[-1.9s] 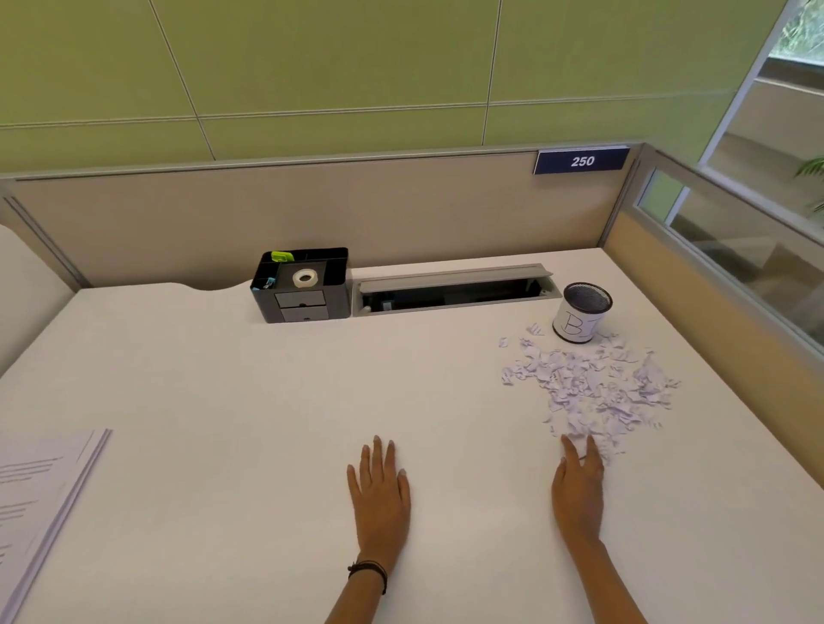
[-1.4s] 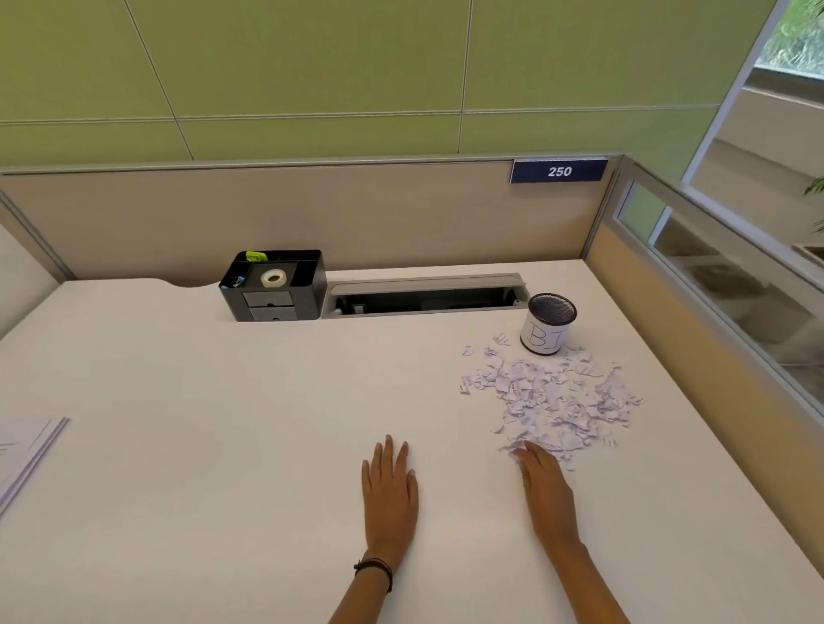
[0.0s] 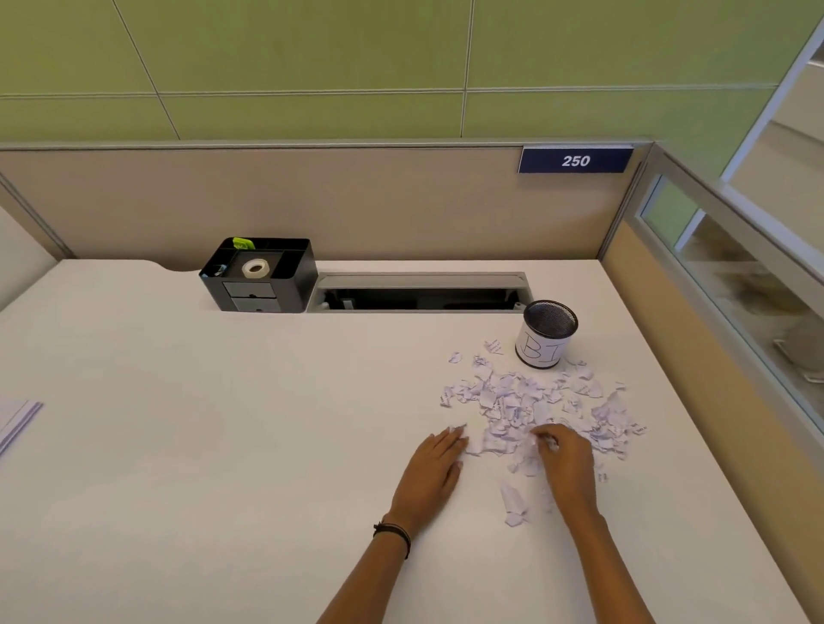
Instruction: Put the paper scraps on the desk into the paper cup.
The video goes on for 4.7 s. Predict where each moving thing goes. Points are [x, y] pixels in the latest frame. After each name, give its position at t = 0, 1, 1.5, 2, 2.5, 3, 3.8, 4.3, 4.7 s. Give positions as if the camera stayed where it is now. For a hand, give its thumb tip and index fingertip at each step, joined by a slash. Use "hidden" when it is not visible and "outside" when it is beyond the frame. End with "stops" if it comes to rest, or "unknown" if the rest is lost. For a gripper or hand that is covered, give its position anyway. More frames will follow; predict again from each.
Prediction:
pile of white paper scraps: [534, 412] [518, 419] [518, 419] [518, 419] [518, 419] [518, 419] [518, 419] [518, 419] [510, 421]
pinch of white paper scraps: hidden hidden hidden [495, 409] [516, 385] [552, 321] hidden hidden hidden
left hand: [460, 460]/[468, 437] [458, 457]/[469, 437] [458, 457]/[468, 438] [458, 457]/[466, 438] [458, 457]/[467, 437] [458, 456]/[468, 436] [458, 456]/[468, 436] [482, 457]/[491, 437] [483, 435]/[486, 437]
right hand: [542, 442]/[533, 434] [574, 302]/[559, 289] [508, 393]/[499, 374] [503, 408]/[497, 400] [519, 385]/[511, 380] [554, 318]/[561, 314] [561, 337]/[550, 324] [516, 430]/[518, 410] [521, 427]/[518, 424]

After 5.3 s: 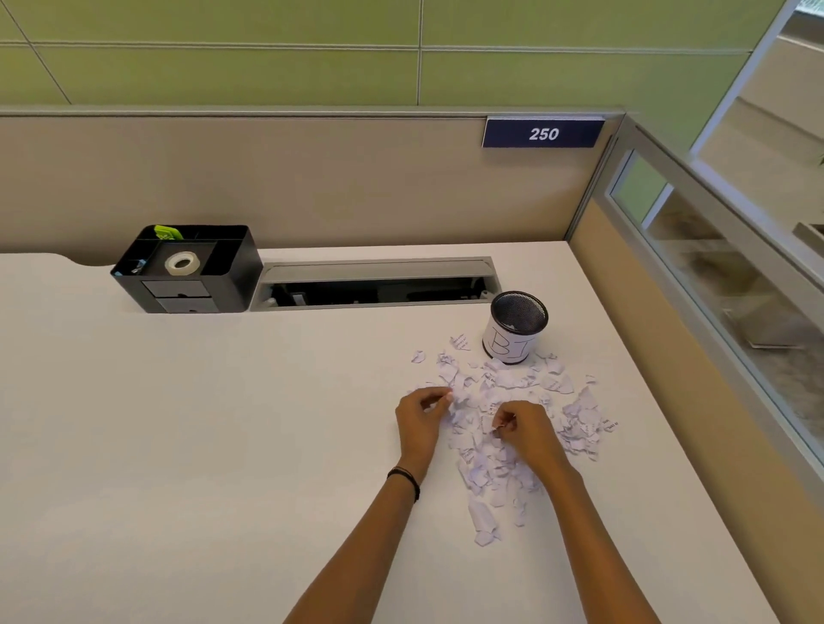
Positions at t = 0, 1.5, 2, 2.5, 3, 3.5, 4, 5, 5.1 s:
pile of white paper scraps: [489, 437] [506, 425] stops
pinch of white paper scraps: [497, 428] [551, 321] hidden hidden hidden hidden hidden hidden hidden
pinch of white paper scraps: hidden hidden hidden hidden [447, 395] [495, 327] [518, 322] hidden hidden
left hand: [452, 395]/[451, 391] [399, 380]/[409, 370] [378, 407]/[380, 388] [376, 408]/[380, 389] [383, 408]/[380, 383] stops
right hand: [506, 430]/[496, 430] [539, 326]/[540, 323] [528, 318]/[515, 302] [446, 394]/[434, 370] [456, 392]/[448, 390] [493, 334]/[491, 325] [524, 292]/[525, 281] [443, 354]/[446, 336] [431, 356]/[434, 338]

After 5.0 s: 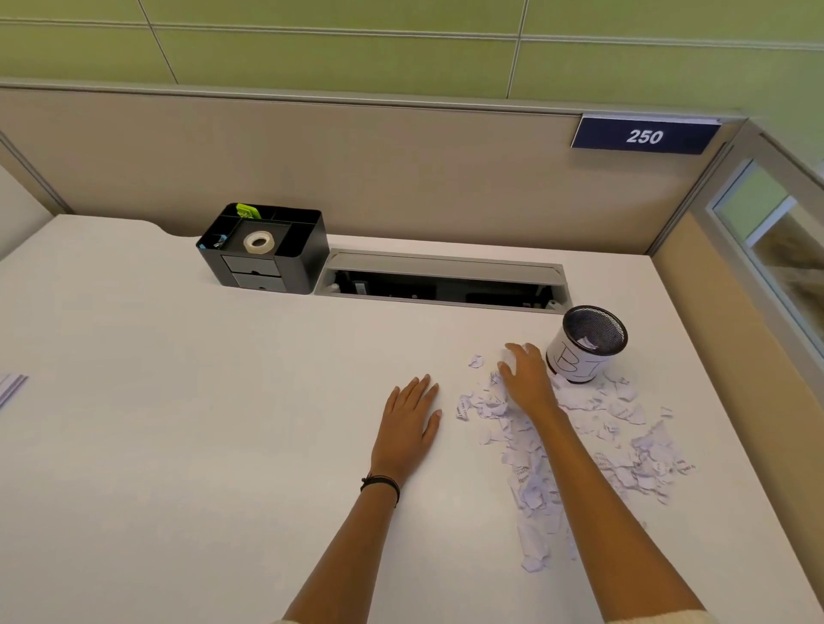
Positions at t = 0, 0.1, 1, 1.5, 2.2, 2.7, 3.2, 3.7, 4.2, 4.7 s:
pinch of white paper scraps: hidden hidden [494, 409] [540, 363] [583, 335] hidden hidden hidden hidden hidden
pinch of white paper scraps: hidden hidden hidden hidden [476, 410] [506, 413] [573, 339] [596, 339] [587, 336] hidden
left hand: [436, 408]/[436, 383] [437, 407]/[435, 384] [437, 409]/[435, 384] [437, 408]/[435, 384] [436, 410]/[436, 384] [498, 437]/[508, 422] [557, 346]/[561, 341] [589, 328]/[588, 311] [502, 340]/[507, 328] [462, 407]/[465, 386]
right hand: [502, 362]/[507, 344] [490, 363]/[494, 344] [506, 412]/[490, 396] [526, 364]/[520, 356] [607, 340]/[609, 315] [585, 424]/[580, 398] [569, 429]/[561, 413] [545, 424]/[552, 392] [544, 437]/[535, 423] [546, 427]/[539, 426]

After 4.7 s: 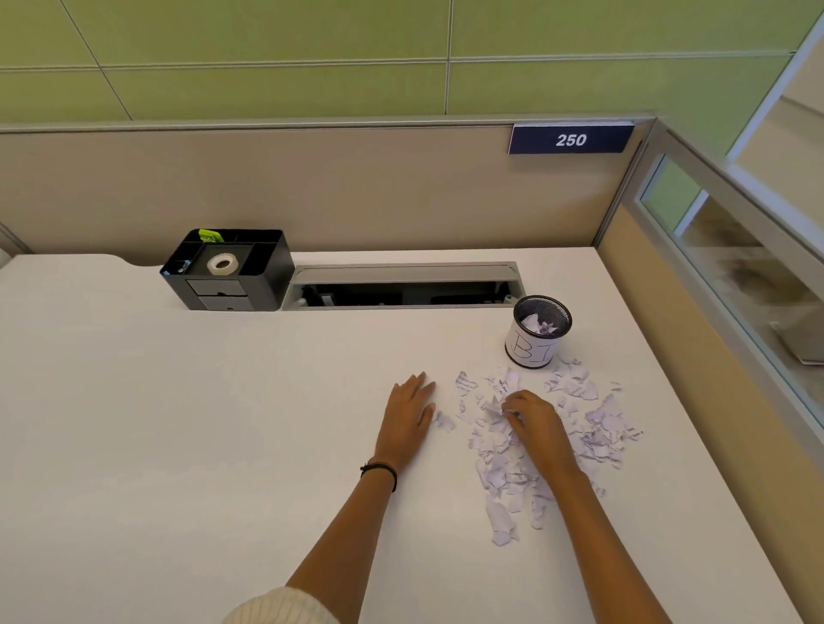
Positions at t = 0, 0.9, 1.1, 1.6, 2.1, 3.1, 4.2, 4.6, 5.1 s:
pile of white paper scraps: [515, 457] [515, 457] [515, 457] [515, 457] [515, 457] [515, 457] [515, 457] [515, 457] [543, 465]
pinch of white paper scraps: [502, 408] [550, 311] [537, 319] [537, 320] hidden hidden hidden hidden hidden
pinch of white paper scraps: hidden hidden hidden [567, 378] [553, 375] [513, 405] [550, 319] hidden hidden
left hand: [429, 401]/[431, 382] [426, 400]/[430, 388] [426, 400]/[430, 388] [425, 401]/[430, 388] [425, 401]/[429, 389] [425, 402]/[431, 388] [463, 426]/[472, 410] [514, 407]/[508, 406] [518, 431]/[512, 401]
right hand: [507, 411]/[502, 411] [545, 301]/[541, 299] [550, 308]/[542, 301] [611, 335]/[609, 306] [544, 375]/[551, 360] [526, 413]/[513, 405] [563, 323]/[552, 301] [603, 373]/[584, 347] [573, 426]/[574, 407]

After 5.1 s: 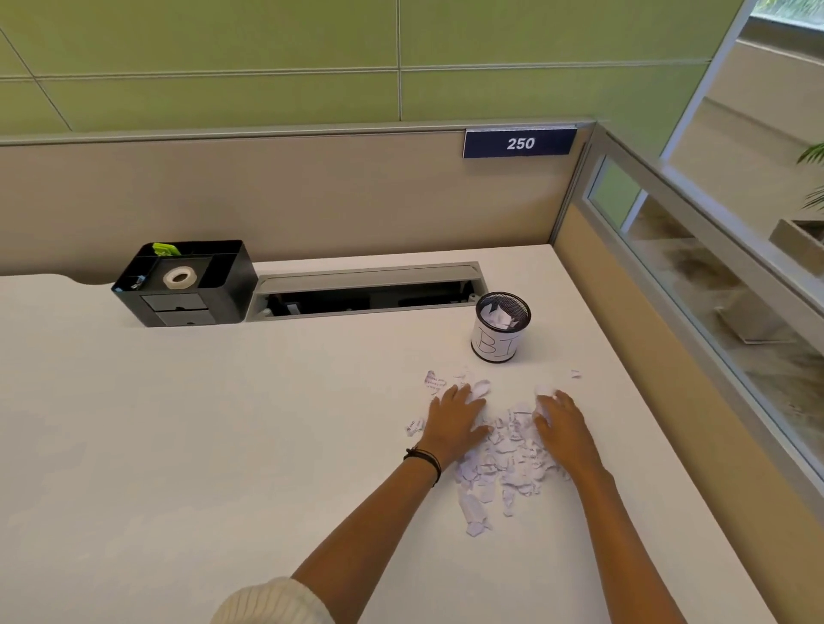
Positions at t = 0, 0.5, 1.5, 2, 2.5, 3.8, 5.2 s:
pile of white paper scraps: [509, 453] [499, 458] [493, 469] stops
pinch of white paper scraps: hidden [460, 412] [477, 343] [500, 312] [496, 316] hidden hidden
pinch of white paper scraps: [542, 399] [529, 411] [535, 409] [540, 354] [519, 305] hidden hidden
pinch of white paper scraps: hidden hidden hidden hidden hidden [499, 423] [516, 398]
left hand: [487, 424]/[480, 396] [444, 421]/[456, 420] [463, 338]/[467, 332] [486, 304]/[489, 299] [446, 339]/[452, 331] [402, 445]/[405, 420] [394, 442]/[393, 410]
right hand: [538, 415]/[538, 397] [537, 411]/[527, 399] [535, 412]/[528, 411] [536, 350]/[537, 342] [519, 307]/[522, 292] [513, 429]/[502, 408] [510, 396]/[505, 397]

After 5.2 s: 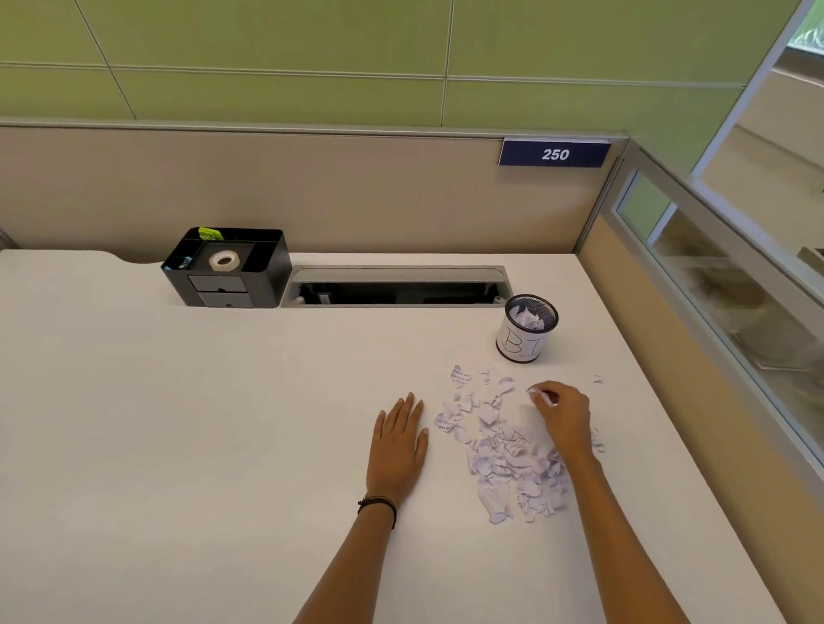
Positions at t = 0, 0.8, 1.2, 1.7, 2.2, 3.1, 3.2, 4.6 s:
pinch of white paper scraps: [541, 395] [531, 319] hidden hidden hidden hidden hidden hidden
pinch of white paper scraps: hidden [501, 387] [501, 387] [486, 401] [487, 423] [532, 321] stops
right hand: [535, 393]/[530, 393] [553, 315]/[542, 302] [522, 374]/[505, 368] [492, 392]/[481, 372] [498, 420]/[491, 404] [526, 327]/[527, 317] [530, 319]/[529, 309] [438, 420]/[445, 390]

